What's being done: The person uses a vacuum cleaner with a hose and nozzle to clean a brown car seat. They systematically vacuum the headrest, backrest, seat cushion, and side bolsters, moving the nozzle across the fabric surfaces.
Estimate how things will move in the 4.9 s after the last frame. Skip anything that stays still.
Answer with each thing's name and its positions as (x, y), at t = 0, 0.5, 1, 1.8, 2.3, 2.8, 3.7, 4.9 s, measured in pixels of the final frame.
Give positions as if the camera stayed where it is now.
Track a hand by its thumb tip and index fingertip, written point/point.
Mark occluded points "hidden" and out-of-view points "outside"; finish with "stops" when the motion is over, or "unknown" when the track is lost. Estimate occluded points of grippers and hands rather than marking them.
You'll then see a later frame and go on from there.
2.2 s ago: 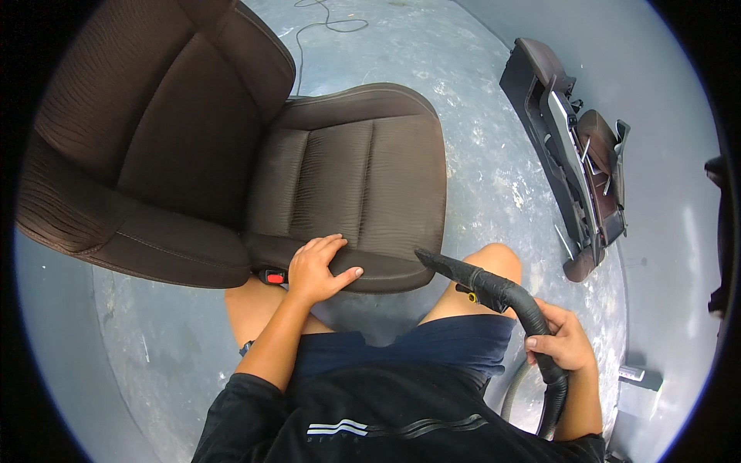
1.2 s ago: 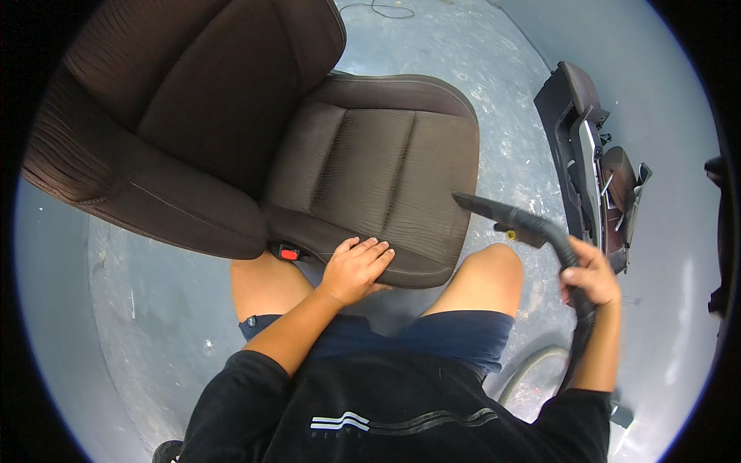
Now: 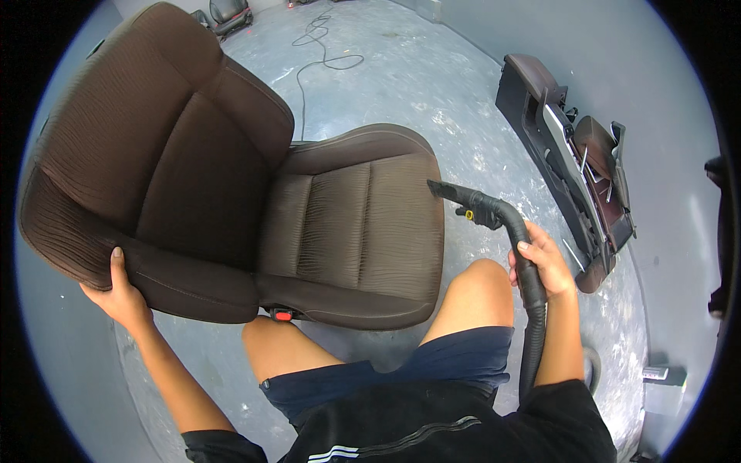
brown fabric car seat: (261, 206) (251, 204) (250, 209) (242, 206) (242, 204) (239, 203) stops
black vacuum nozzle with hose: (504, 214) (513, 209) (489, 295) (458, 327) (472, 239) (476, 240) (463, 298) (472, 307)
left hand: (113, 247)/(88, 256) (99, 228)/(87, 228) (92, 227)/(81, 233) (98, 204)/(91, 215) (100, 200)/(93, 213) stops
right hand: (516, 250)/(510, 225) (514, 252)/(512, 215) (503, 334)/(499, 312) (472, 370)/(472, 347) (469, 294)/(473, 268) (460, 277)/(467, 269) (447, 334)/(455, 320) (458, 364)/(464, 336)

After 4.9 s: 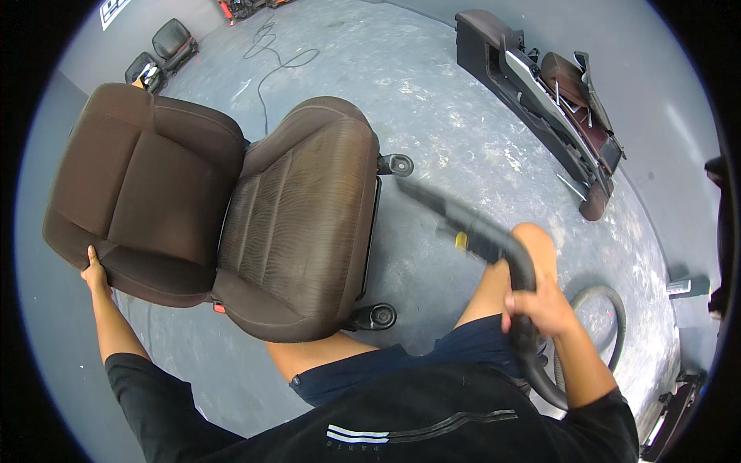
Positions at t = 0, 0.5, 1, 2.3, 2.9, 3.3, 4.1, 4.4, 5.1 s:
brown fabric car seat: (228, 214) (226, 217) (224, 217) (226, 214) (226, 213) (227, 212) (227, 224) (222, 221) (207, 223)
black vacuum nozzle with hose: (500, 241) (489, 230) (497, 239) (475, 310) (472, 310) (453, 357) (438, 327) (342, 305) (282, 284)
left hand: (90, 242)/(86, 262) (90, 243)/(87, 264) (90, 241)/(87, 265) (89, 241)/(85, 260) (88, 240)/(85, 260) (88, 240)/(84, 260) (90, 236)/(83, 266) (92, 235)/(80, 266) (95, 227)/(73, 261)
right hand: (504, 303)/(501, 274) (496, 296)/(500, 271) (500, 302)/(506, 275) (489, 368)/(484, 342) (499, 362)/(493, 340) (488, 396)/(478, 366) (493, 395)/(491, 348) (389, 357)/(385, 315) (298, 315)/(312, 281)

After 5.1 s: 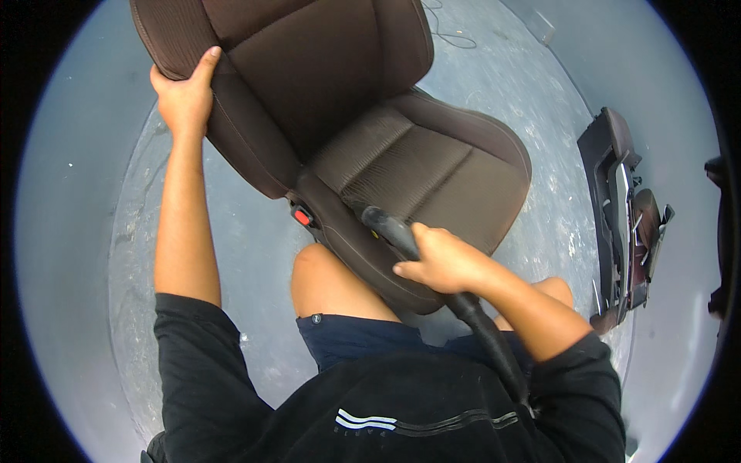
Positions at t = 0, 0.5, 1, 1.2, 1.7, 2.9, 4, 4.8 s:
brown fabric car seat: (342, 130) (341, 118) (344, 120) (355, 126) (360, 112) hidden (358, 123) (357, 121)
black vacuum nozzle with hose: (396, 234) (362, 215) (373, 181) (368, 189) (337, 189) (425, 138) (425, 126) (365, 237)
left hand: (219, 50)/(157, 68) (228, 67)/(167, 78) (225, 70)/(166, 83) (229, 74)/(171, 88) (221, 73)/(166, 89) unknown
right hand: (399, 270)/(422, 247) (370, 246)/(383, 231) (372, 180)/(374, 183) (369, 192)/(372, 196) (338, 193)/(341, 201) (438, 153)/(445, 146) (428, 130)/(430, 137) (395, 269)/(396, 246)

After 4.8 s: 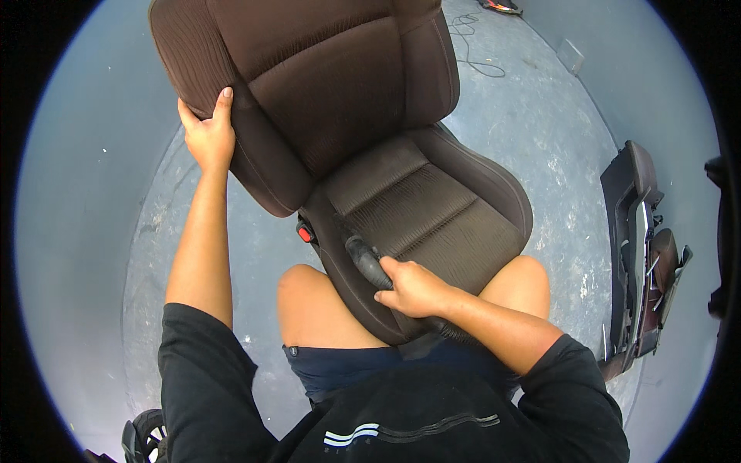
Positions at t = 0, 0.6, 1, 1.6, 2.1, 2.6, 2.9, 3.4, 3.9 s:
brown fabric car seat: (353, 148) (340, 143) (335, 149) (355, 155) (362, 157) (354, 153) (318, 111) (345, 93) (339, 129)
black vacuum nozzle with hose: (368, 262) (454, 170) (485, 181) (499, 316) (460, 354) (397, 277) (379, 276) (415, 285) (415, 285)
left hand: (229, 87)/(180, 98) (230, 88)/(179, 100) (231, 88)/(182, 96) (234, 91)/(180, 93) (363, 234)/(350, 214) (212, 113)/(201, 107) (200, 2)/outside (208, 7)/(140, 14) (203, 2)/outside
right hand: (384, 299)/(389, 275) (451, 187)/(466, 182) (482, 201)/(492, 200) (500, 365)/(518, 356) (472, 393)/(486, 373) (385, 310)/(408, 304) (370, 298)/(392, 281) (459, 130)/(471, 146) (436, 137)/(450, 158)

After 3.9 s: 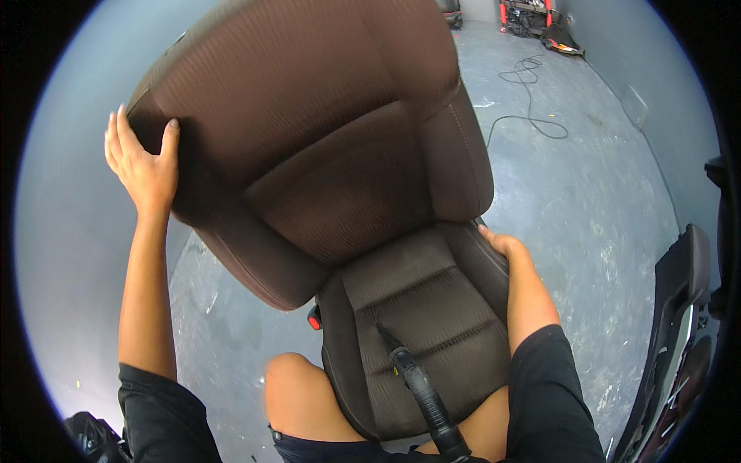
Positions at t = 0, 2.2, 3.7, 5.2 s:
brown fabric car seat: (359, 226) (377, 213) (388, 225) (382, 236)
black vacuum nozzle with hose: (419, 387) (419, 387) (419, 387) (452, 250)
left hand: (175, 106)/(123, 91) (223, 42)/(180, 22) (234, 46)/(215, 40) (422, 373)/(393, 327)
right hand: (478, 226)/(493, 247) (493, 241)/(507, 248) (455, 230)/(478, 231) (442, 262)/(443, 259)

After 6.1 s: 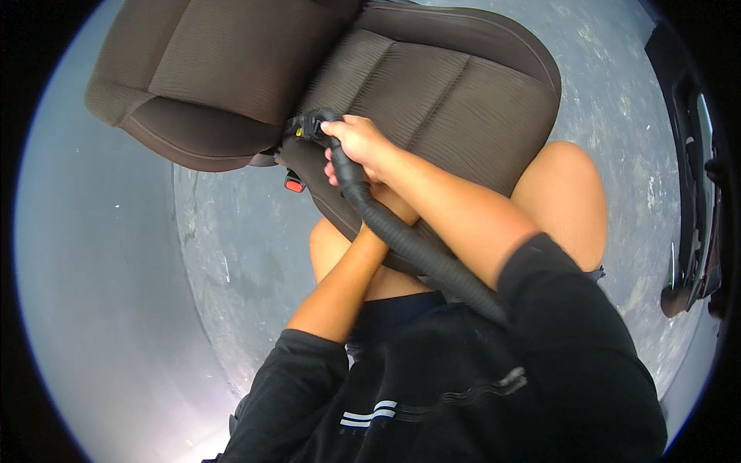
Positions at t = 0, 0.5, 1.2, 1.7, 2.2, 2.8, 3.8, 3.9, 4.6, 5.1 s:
brown fabric car seat: (324, 81) (322, 70) (310, 77) (309, 77) (307, 89) (296, 99) (299, 95) (296, 96) (290, 95) (270, 112)
black vacuum nozzle with hose: (331, 130) (318, 149) (407, 28) (396, 41) (511, 32) (417, 60) (443, 141) (431, 137) (334, 193) (318, 169)
left hand: (425, 179)/(414, 155) (435, 181)/(378, 148) (438, 166)/(380, 142) (435, 167)/(380, 140) (448, 153)/(389, 132) (445, 217)/(409, 179) (429, 211)/(413, 200) (429, 211)/(414, 200) (443, 198)/(438, 164) (395, 196)/(403, 174)
right hand: (324, 122)/(327, 130) (304, 138)/(309, 143) (392, 22)/(419, 13) (376, 40)/(393, 36) (505, 70)/(494, 32) (402, 112)/(395, 70) (396, 215)/(389, 164) (389, 217)/(384, 166) (316, 258)/(291, 222) (307, 220)/(287, 196)

